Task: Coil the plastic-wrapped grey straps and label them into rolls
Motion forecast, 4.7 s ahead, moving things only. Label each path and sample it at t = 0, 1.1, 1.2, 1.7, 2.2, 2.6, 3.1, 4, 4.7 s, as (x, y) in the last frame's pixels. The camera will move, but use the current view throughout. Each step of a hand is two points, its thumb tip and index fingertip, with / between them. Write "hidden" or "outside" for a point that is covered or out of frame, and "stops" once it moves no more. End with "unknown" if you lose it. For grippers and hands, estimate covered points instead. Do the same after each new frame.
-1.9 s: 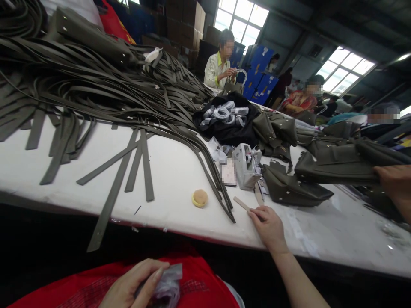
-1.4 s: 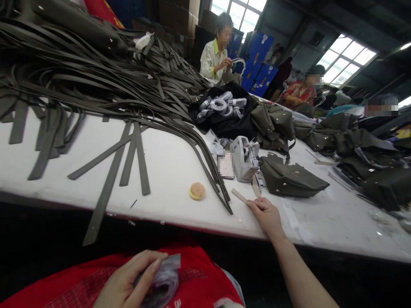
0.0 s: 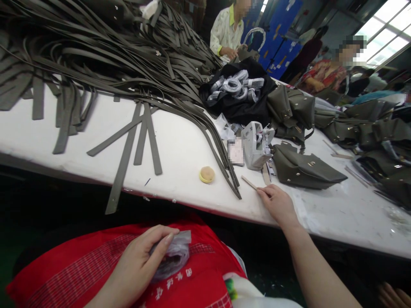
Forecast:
coiled plastic-wrapped grey strap: (172, 256) (172, 250) (172, 250) (171, 249) (169, 252) (162, 264) (164, 260) (167, 259) (162, 260)
white and tan paper label strip: (250, 184) (251, 184) (251, 184) (251, 184) (256, 174) (158, 223) (158, 234) (157, 232) (171, 243)
left hand: (171, 237)/(176, 237) (171, 232)/(177, 233) (171, 232)/(177, 233) (171, 231)/(177, 232) (170, 234)/(179, 237) (159, 236)/(170, 244) (158, 231)/(157, 258) (161, 230)/(160, 259) (172, 241)/(177, 238)
right hand: (259, 190)/(258, 192) (259, 190)/(259, 193) (259, 190)/(259, 193) (259, 189)/(260, 194) (261, 183)/(260, 185) (178, 240)/(161, 242) (178, 251)/(169, 238) (181, 231)/(184, 240) (188, 200)/(188, 220)

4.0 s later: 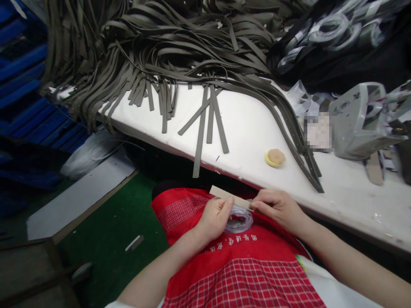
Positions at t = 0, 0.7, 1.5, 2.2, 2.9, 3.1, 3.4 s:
white and tan paper label strip: (230, 198) (241, 209) (229, 198) (244, 202) (245, 207) (242, 205) (242, 203)
white and tan paper label strip: hidden (241, 198) (340, 165) stops
left hand: (233, 197)/(232, 218) (243, 208)/(245, 207) (239, 209)/(242, 204) (235, 197)/(242, 200) (245, 213)/(244, 219) (240, 209)/(240, 214) (241, 206)/(241, 214)
right hand: (252, 203)/(253, 211) (265, 177)/(260, 195) (256, 223)/(237, 213) (264, 226)/(253, 219) (242, 197)/(247, 212) (239, 201)/(243, 205) (241, 201)/(242, 206)

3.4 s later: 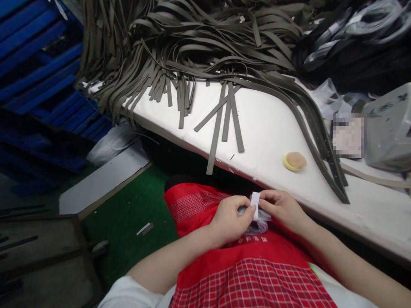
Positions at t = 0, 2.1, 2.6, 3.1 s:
coiled plastic-wrapped grey strap: (256, 221) (264, 191) hidden hidden
white and tan paper label strip: (255, 205) (265, 192) hidden hidden
left hand: (255, 208)/(254, 216) (273, 192)/(265, 184) unknown
right hand: (255, 202)/(255, 208) (321, 200)/(324, 170) outside outside

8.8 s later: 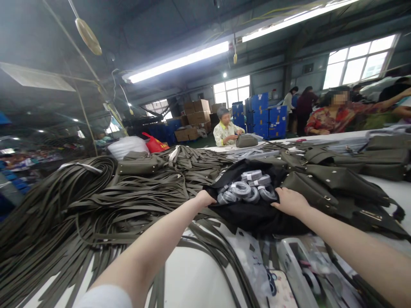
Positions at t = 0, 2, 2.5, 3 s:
black fabric bag of strap rolls: (249, 198) (251, 201) (232, 202) (232, 211)
left hand: (217, 199)/(213, 200) (213, 168)/(212, 173) unknown
right hand: (273, 202)/(277, 196) (291, 192)/(293, 195) (276, 210)/(276, 199) (223, 299)/(222, 290)

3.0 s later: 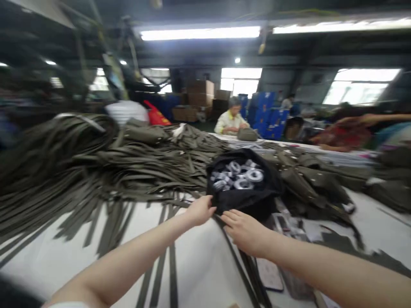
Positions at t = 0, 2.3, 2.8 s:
black fabric bag of strap rolls: (243, 184) (235, 196) (235, 196)
bunch of white paper scraps: hidden (239, 219) (220, 246)
left hand: (215, 211)/(214, 203) outside/(115, 255) (172, 307)/outside
right hand: (229, 239)/(227, 235) (238, 238)/(242, 238) (179, 302)/outside

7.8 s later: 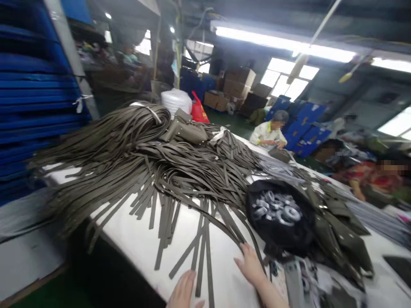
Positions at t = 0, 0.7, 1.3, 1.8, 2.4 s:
left hand: (194, 298)/(196, 271) outside/(246, 289) outside/(224, 297) (226, 273)/(225, 262) (260, 197)/(254, 188)
right hand: (239, 260)/(240, 247) (286, 293)/(288, 285) (275, 277)/(282, 272) (276, 275)/(281, 272) (273, 273)/(280, 271)

